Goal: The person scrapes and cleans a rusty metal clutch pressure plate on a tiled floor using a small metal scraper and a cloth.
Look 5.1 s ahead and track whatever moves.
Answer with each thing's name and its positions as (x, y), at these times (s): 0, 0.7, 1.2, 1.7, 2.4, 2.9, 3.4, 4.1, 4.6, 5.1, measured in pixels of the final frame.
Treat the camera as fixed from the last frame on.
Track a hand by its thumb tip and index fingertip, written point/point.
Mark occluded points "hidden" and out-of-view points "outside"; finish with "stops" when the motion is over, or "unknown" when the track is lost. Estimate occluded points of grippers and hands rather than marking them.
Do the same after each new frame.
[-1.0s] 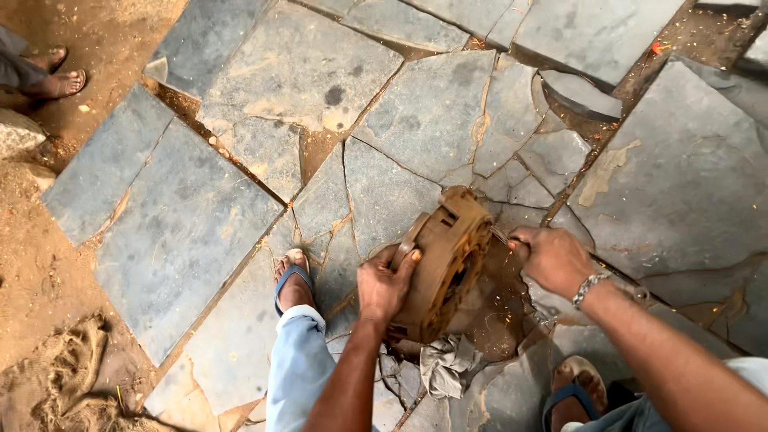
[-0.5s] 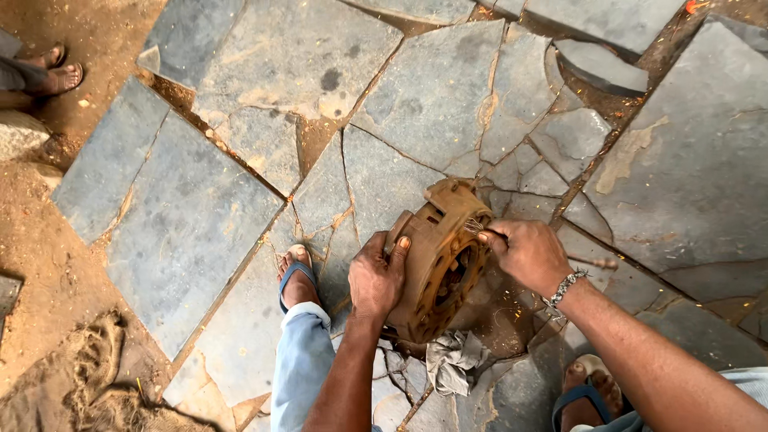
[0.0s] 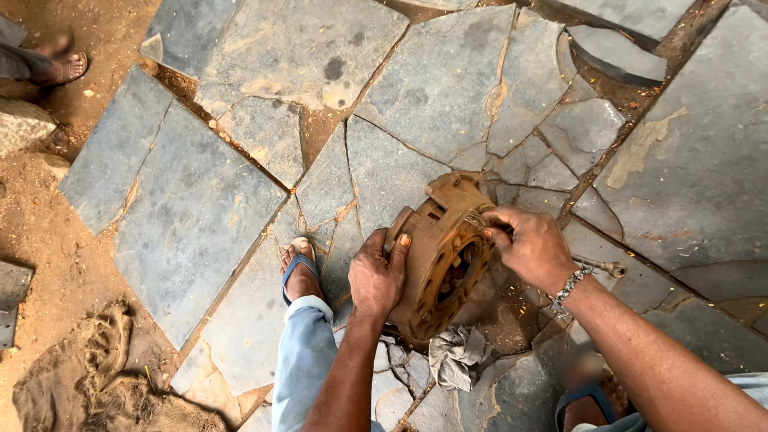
rusty clutch pressure plate: (439, 258) (439, 259) (441, 256) (439, 259) (441, 257) (446, 263) (454, 259) (457, 261) (455, 262) (452, 266)
long metal scraper tool with ring end: (574, 257) (568, 253) (577, 259) (570, 259) (553, 278) (571, 268) (566, 274) (583, 279) (582, 285) (567, 293)
left hand: (407, 237)/(394, 234) (403, 239)/(391, 238) (408, 235)/(396, 235) (408, 237)/(395, 232) (406, 241)/(395, 238) (411, 243)/(399, 237) (429, 248)/(415, 238) (431, 252)/(419, 242) (428, 249)/(416, 235) (426, 255)/(413, 244)
right hand: (494, 235)/(487, 221) (493, 233)/(487, 238) (501, 233)/(495, 231) (490, 245)/(486, 246) (480, 257)/(475, 256) (489, 246)/(488, 253) (496, 269)/(493, 273) (498, 269)/(502, 264) (492, 271)/(481, 258) (485, 286)/(490, 291)

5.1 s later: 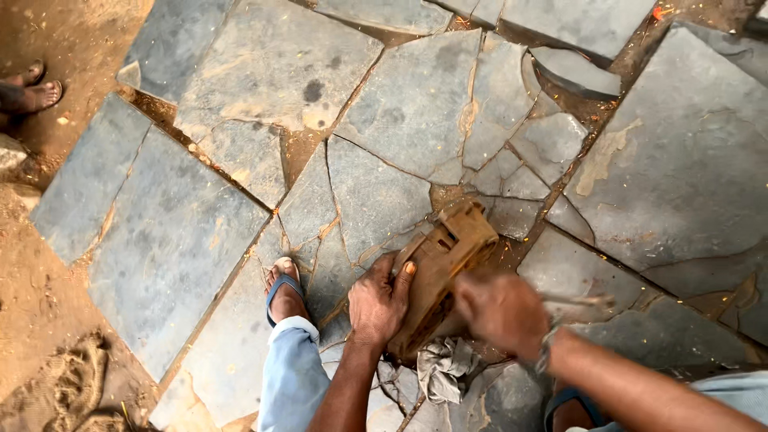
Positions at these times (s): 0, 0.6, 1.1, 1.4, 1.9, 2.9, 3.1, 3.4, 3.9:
rusty clutch pressure plate: (437, 276) (441, 272) (439, 271) (437, 272) (436, 273) (429, 275) (431, 281) (425, 290) (443, 294)
long metal scraper tool with ring end: (547, 298) (573, 292) (570, 280) (559, 306) (558, 302) (556, 301) (586, 240) (540, 273) (549, 284)
left hand: (411, 266)/(398, 256) (413, 263)/(399, 250) (404, 260)/(392, 249) (402, 258)/(390, 250) (397, 258)/(386, 248) (386, 262)/(378, 255) (384, 276)/(373, 265) (391, 286)/(387, 275) (418, 280)/(417, 279)
right hand: (469, 294)/(474, 299) (491, 274)/(494, 278) (497, 275)/(498, 285) (488, 274)/(492, 283) (480, 273)/(480, 272) (495, 281)/(496, 280) (508, 229)/(506, 226) (469, 259)/(467, 259) (465, 279)/(470, 280)

